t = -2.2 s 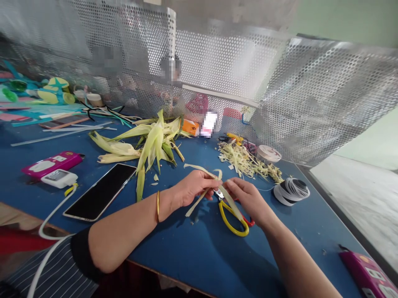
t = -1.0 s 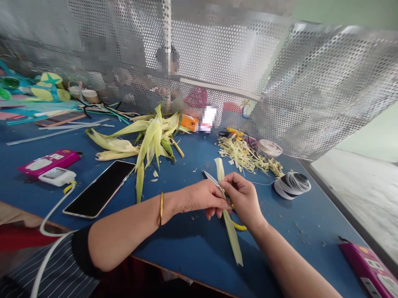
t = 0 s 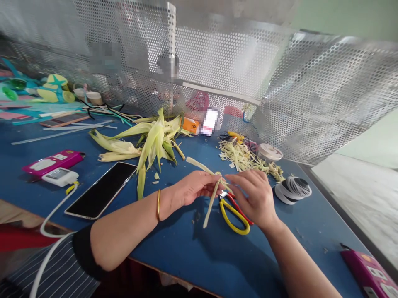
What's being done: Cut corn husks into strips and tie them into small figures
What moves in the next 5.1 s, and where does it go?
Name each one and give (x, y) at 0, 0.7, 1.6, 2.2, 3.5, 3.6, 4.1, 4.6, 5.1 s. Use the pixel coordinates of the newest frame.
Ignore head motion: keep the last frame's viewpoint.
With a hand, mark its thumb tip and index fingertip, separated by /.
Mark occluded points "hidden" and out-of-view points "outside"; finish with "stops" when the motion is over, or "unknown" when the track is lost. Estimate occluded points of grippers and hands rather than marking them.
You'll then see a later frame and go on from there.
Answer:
knotted pale green corn husk strips: (220, 180) (218, 179) (220, 181) (223, 190) (215, 177) (221, 181) (226, 187) (234, 183) (237, 181)
left hand: (226, 177)/(224, 185) (227, 181)/(225, 180) (228, 180)/(223, 185) (228, 191)/(226, 197) (220, 174)/(221, 179) (225, 179)/(225, 185) (231, 189)/(229, 197) (218, 176)/(224, 164) (231, 184)/(237, 167)
right hand: (231, 184)/(223, 180) (215, 202)/(214, 210) (225, 178)/(220, 188) (230, 176)/(232, 184) (229, 179)/(231, 192) (229, 178)/(226, 190) (232, 177)/(231, 179) (241, 173)/(240, 178) (242, 178)/(238, 181)

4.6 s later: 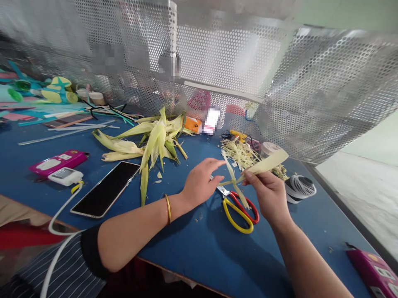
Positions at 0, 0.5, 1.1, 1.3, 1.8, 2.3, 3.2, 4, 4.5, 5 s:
knotted pale green corn husk strips: (237, 181) (240, 180) (230, 181) (226, 185) (216, 174) (212, 170) (222, 178) (228, 177) (223, 176) (217, 174)
left hand: (221, 175)/(226, 163) (234, 183)/(241, 166) (225, 183)/(226, 189) (224, 185)/(223, 196) (221, 161)/(227, 169) (213, 159)/(220, 164) (229, 171)/(231, 179) (226, 179)/(228, 181) (227, 175)/(225, 178) (221, 173)/(219, 174)
right hand: (244, 172)/(243, 177) (245, 176)/(241, 180) (240, 181)/(236, 181) (228, 191)/(228, 191) (222, 196)/(214, 191) (218, 193)/(215, 190) (227, 177)/(227, 184) (233, 176)/(234, 181) (225, 179)/(225, 183) (223, 188)/(213, 182)

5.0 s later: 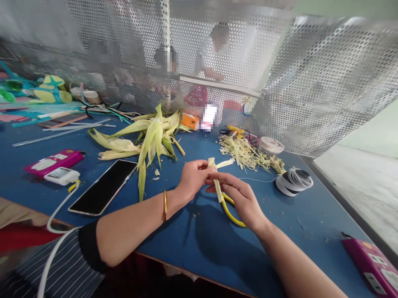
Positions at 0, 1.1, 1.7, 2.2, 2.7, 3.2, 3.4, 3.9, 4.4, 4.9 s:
knotted pale green corn husk strips: (214, 170) (217, 170) (224, 175) (223, 175) (222, 176) (220, 174) (221, 174) (222, 173) (222, 174) (222, 180)
left hand: (218, 168)/(216, 170) (218, 171)/(217, 174) (226, 178)/(226, 178) (223, 175)/(218, 171) (221, 177)/(218, 175) (219, 178)/(217, 175) (222, 178)/(219, 176) (223, 176)/(221, 175) (223, 177)/(222, 176) (227, 186)/(227, 187)
right hand: (219, 183)/(209, 177) (231, 178)/(226, 171) (240, 165)/(233, 166) (227, 172)/(230, 185) (225, 175)/(230, 189) (225, 177)/(225, 178) (228, 176)/(227, 182) (231, 175)/(225, 175) (230, 176)/(228, 176) (225, 179)/(229, 179)

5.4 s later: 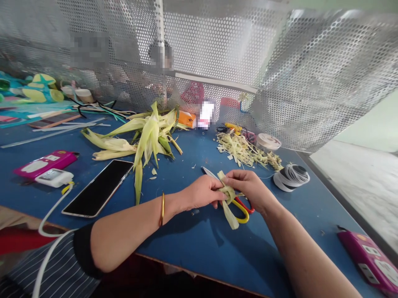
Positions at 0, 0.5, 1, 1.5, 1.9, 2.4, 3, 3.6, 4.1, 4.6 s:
knotted pale green corn husk strips: (227, 195) (228, 198) (223, 193) (218, 178) (219, 180) (215, 174) (214, 170) (217, 172) (217, 170) (214, 169)
left hand: (229, 197)/(227, 201) (228, 207)/(224, 213) (236, 198)/(232, 205) (227, 178)/(222, 186) (229, 182)/(221, 189) (223, 173)/(222, 178) (225, 176)/(218, 179) (223, 170)/(220, 173) (222, 167)/(220, 170) (221, 174)/(218, 175)
right hand: (222, 176)/(227, 185) (230, 165)/(236, 177) (228, 166)/(230, 176) (226, 168)/(231, 177) (225, 169)/(224, 174) (235, 170)/(233, 166) (212, 191)/(211, 197) (211, 203)/(209, 210) (225, 173)/(225, 175) (227, 175)/(231, 185)

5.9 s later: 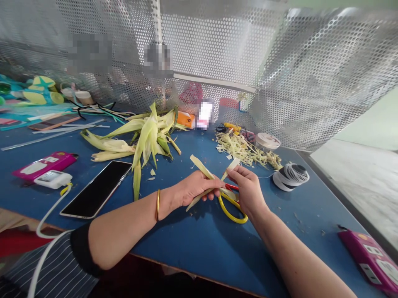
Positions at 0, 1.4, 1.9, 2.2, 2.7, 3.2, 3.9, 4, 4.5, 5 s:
knotted pale green corn husk strips: (220, 185) (214, 165) (218, 161) (211, 163) (208, 160) (212, 169) (216, 176) (217, 177) (219, 190) (221, 190)
left hand: (229, 184)/(222, 192) (221, 162)/(221, 170) (227, 163)/(227, 166) (217, 163)/(216, 161) (214, 162)/(215, 164) (222, 168)/(218, 173) (223, 167)/(219, 183) (224, 170)/(220, 185) (230, 186)/(224, 199) (228, 198)/(221, 207)
right hand: (227, 168)/(230, 177) (238, 167)/(236, 169) (214, 174)/(215, 185) (208, 181)/(212, 193) (219, 180)/(217, 182) (223, 177)/(220, 182) (226, 167)/(222, 175) (225, 168)/(224, 178) (232, 166)/(231, 160) (220, 173)/(224, 183)

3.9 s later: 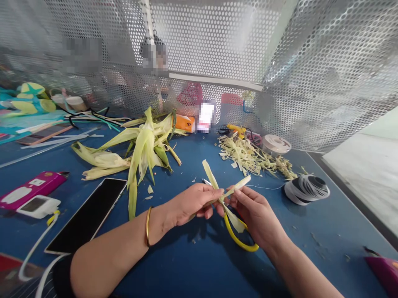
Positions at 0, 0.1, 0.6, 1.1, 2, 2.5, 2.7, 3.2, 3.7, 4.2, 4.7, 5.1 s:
knotted pale green corn husk strips: (222, 198) (223, 199) (226, 216) (229, 217) (229, 219) (228, 222) (228, 219) (221, 199) (220, 192) (218, 187) (219, 185) (219, 188)
left hand: (230, 190)/(226, 206) (231, 192)/(227, 208) (240, 214)/(232, 225) (238, 226)/(230, 239) (237, 223)/(237, 234) (234, 228)/(232, 243) (235, 213)/(234, 228) (229, 187)/(229, 206) (228, 186)/(228, 197) (227, 187)/(226, 191) (229, 192)/(230, 192) (229, 194)/(227, 198)
right hand: (234, 188)/(229, 195) (233, 190)/(232, 199) (240, 186)/(239, 177) (227, 198)/(232, 207) (231, 203)/(227, 205) (236, 188)/(237, 198) (260, 172)/(237, 173) (234, 193)/(229, 194) (245, 186)/(240, 180) (236, 194)/(232, 196) (222, 211)/(210, 205) (220, 217)/(214, 224)

